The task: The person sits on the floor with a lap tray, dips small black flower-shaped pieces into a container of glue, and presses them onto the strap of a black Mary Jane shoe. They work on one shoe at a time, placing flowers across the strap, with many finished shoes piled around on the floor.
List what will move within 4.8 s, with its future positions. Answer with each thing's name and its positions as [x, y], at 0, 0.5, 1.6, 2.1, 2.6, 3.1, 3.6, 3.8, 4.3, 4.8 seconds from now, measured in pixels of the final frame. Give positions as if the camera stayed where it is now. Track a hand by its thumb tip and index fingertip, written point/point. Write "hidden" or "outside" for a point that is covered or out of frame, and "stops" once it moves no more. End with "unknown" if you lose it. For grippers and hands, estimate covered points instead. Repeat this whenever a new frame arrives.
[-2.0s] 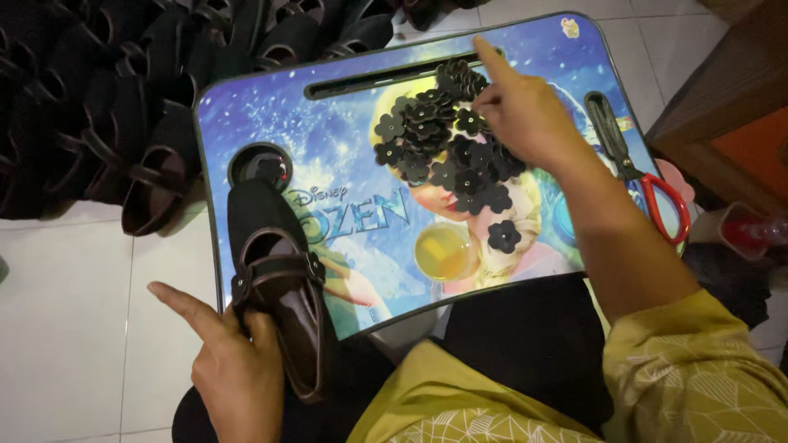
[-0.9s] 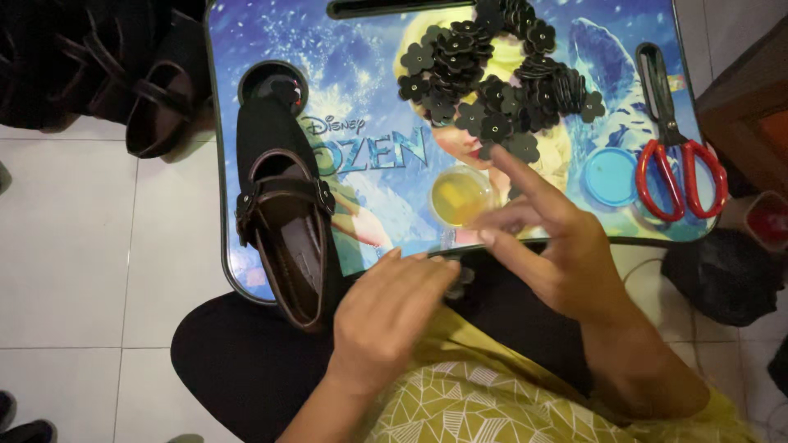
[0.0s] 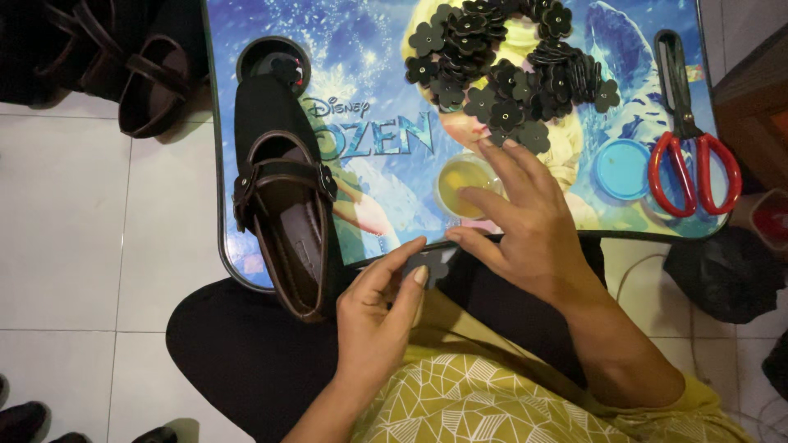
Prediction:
black Mary Jane shoe: [284, 196] [284, 196] [284, 196] [284, 196] [284, 196] [284, 196] [284, 196] [291, 200] [277, 217] [253, 220]
black flower piece: [430, 265] [432, 259] [440, 269] [440, 273] [437, 276] [453, 301] [441, 267] [438, 227] [375, 249] [312, 231]
left hand: [421, 276]/[420, 244] [421, 273]/[409, 228] [420, 288]/[385, 224] [419, 290]/[380, 226] [417, 293]/[381, 228] [420, 313]/[401, 235] [387, 289]/[363, 252] [351, 277]/[302, 253] [242, 311]/[231, 321] [253, 258]/[238, 235]
right hand: [455, 235]/[467, 191] [462, 250]/[488, 214] [465, 290]/[440, 273] [471, 284]/[446, 265] [466, 290]/[439, 274] [472, 292]/[476, 252] [469, 266]/[475, 213] [465, 231]/[467, 170] [399, 244]/[385, 183] [334, 225]/[319, 171]

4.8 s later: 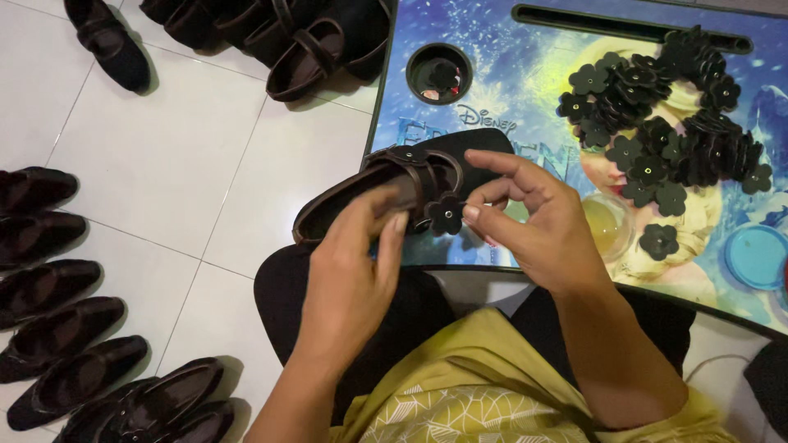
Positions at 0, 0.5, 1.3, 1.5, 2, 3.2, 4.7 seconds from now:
black Mary Jane shoe: [396, 187] [404, 182] [399, 186] [397, 188] [395, 184] [399, 170] [412, 181]
black flower piece: [446, 214] [438, 202] [411, 213] [410, 216] [410, 209] [424, 183] [427, 159]
left hand: [400, 221]/[390, 196] [400, 167]/[407, 187] [364, 194]/[402, 204] [368, 201]/[400, 214] [409, 216]/[410, 200] [418, 177]/[411, 173] [422, 221]/[406, 190]
right hand: [472, 214]/[471, 159] [463, 198]/[457, 140] [435, 209]/[430, 143] [435, 211]/[427, 148] [430, 205]/[423, 142] [453, 199]/[470, 124] [498, 206]/[542, 124]

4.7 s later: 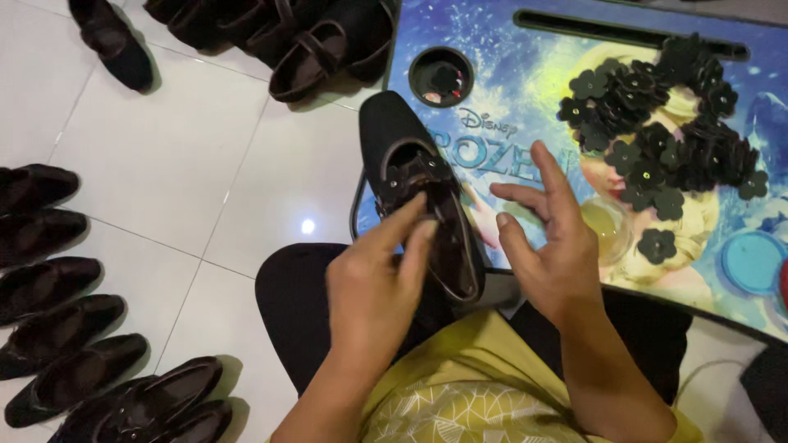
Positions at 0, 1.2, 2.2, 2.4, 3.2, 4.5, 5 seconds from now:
black Mary Jane shoe: [419, 197] [411, 191] [401, 197] [409, 196] [101, 299] [87, 346] hidden
black Mary Jane shoe: [112, 41] [112, 41] [112, 41] [112, 41] [112, 41] [112, 41] [89, 16]
black flower piece: [433, 176] [433, 164] [431, 165] [436, 163] [106, 271] hidden hidden
left hand: [428, 235]/[413, 205] [436, 213]/[345, 165] [438, 250]/[350, 212] [436, 256]/[354, 216] [168, 298]/[167, 295] [162, 159]/[133, 151] [104, 21]/outside
right hand: [500, 221]/[542, 146] [437, 190]/[526, 93] [436, 165]/[434, 85] [457, 208]/[545, 105] [377, 259]/[399, 192] [423, 222]/[435, 175] unknown

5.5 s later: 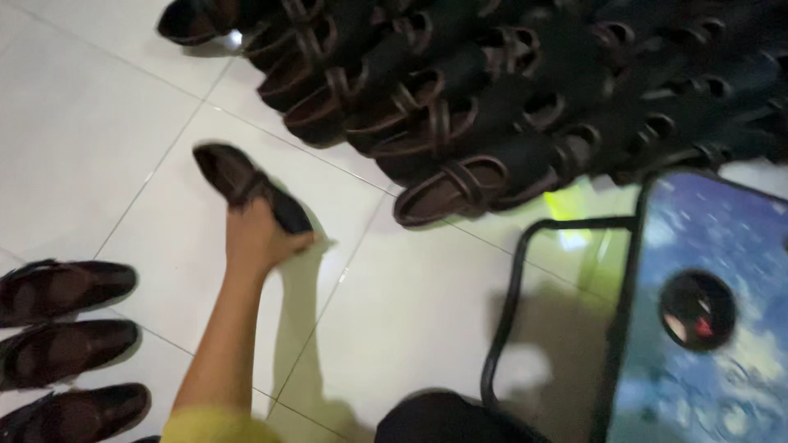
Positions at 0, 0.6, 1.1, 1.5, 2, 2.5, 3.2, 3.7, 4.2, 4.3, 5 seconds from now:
black Mary Jane shoe: [250, 188] [495, 368] [749, 337] [710, 342] outside stops
left hand: [325, 240]/[267, 194] [549, 436]/[509, 321] outside outside outside outside outside outside outside outside outside

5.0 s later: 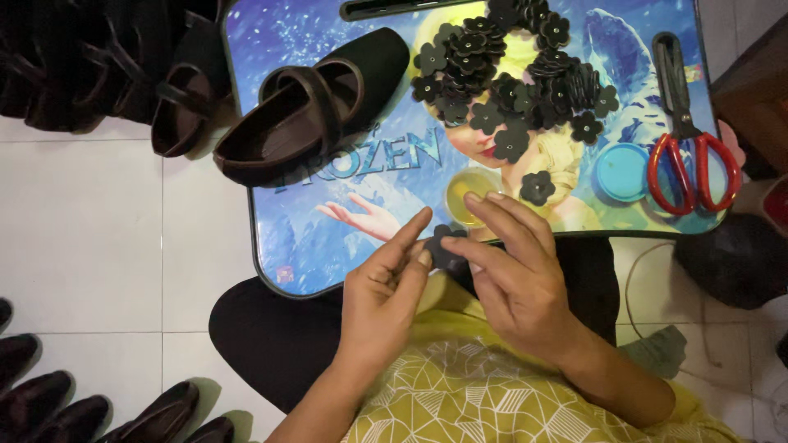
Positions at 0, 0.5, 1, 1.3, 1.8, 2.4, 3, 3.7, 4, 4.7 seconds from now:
black Mary Jane shoe: [311, 110] [311, 110] [311, 110] [311, 110] [311, 110] [310, 107] [323, 201] [331, 202] stops
black flower piece: [446, 246] [438, 253] [431, 251] [431, 252] [422, 263] [421, 205] [336, 250] [338, 253] [338, 255] [334, 240]
left hand: [424, 258]/[425, 212] [417, 267]/[408, 215] [410, 262]/[401, 213] [409, 264]/[400, 215] [401, 268]/[404, 223] [331, 156]/[314, 141] [334, 271]/[315, 247] [349, 267]/[332, 259] [348, 264]/[327, 267] [339, 245]/[321, 254]
right hand: [478, 263]/[453, 244] [466, 272]/[439, 253] [465, 278]/[436, 256] [459, 276]/[430, 257] [448, 262]/[454, 246] [448, 207]/[474, 114] [364, 244]/[360, 155] [371, 250]/[374, 161] [369, 250]/[374, 165] [375, 255]/[385, 160]

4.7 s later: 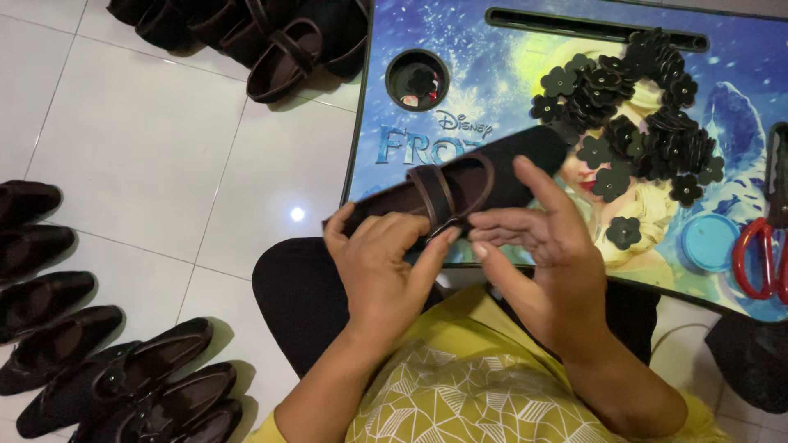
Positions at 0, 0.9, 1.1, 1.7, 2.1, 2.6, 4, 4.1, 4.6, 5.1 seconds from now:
black Mary Jane shoe: [446, 194] [425, 181] [424, 183] [395, 160] [463, 148] [460, 156] stops
black flower piece: [446, 229] [437, 212] [439, 220] hidden hidden hidden [494, 171] stops
black flower piece: hidden hidden hidden hidden hidden [589, 145] [519, 232] [530, 240] [519, 232] [544, 259]
black flower piece: hidden hidden hidden hidden hidden [613, 140] [657, 153] stops
left hand: [450, 235]/[428, 238] [448, 210]/[426, 223] [444, 225]/[422, 228] [435, 195]/[405, 188] [508, 191]/[480, 168] [575, 153]/[565, 145] [519, 245]/[509, 202] [524, 251]/[504, 190] [512, 241]/[489, 189] [524, 262]/[517, 207]
right hand: [482, 254]/[527, 168] [615, 274]/[675, 222] [662, 197]/[748, 141] [578, 127]/[629, 24] [647, 159]/[692, 79] [626, 162]/[691, 89] [563, 270]/[588, 252] [561, 271]/[587, 257] [559, 281]/[584, 268] [589, 282]/[571, 258]

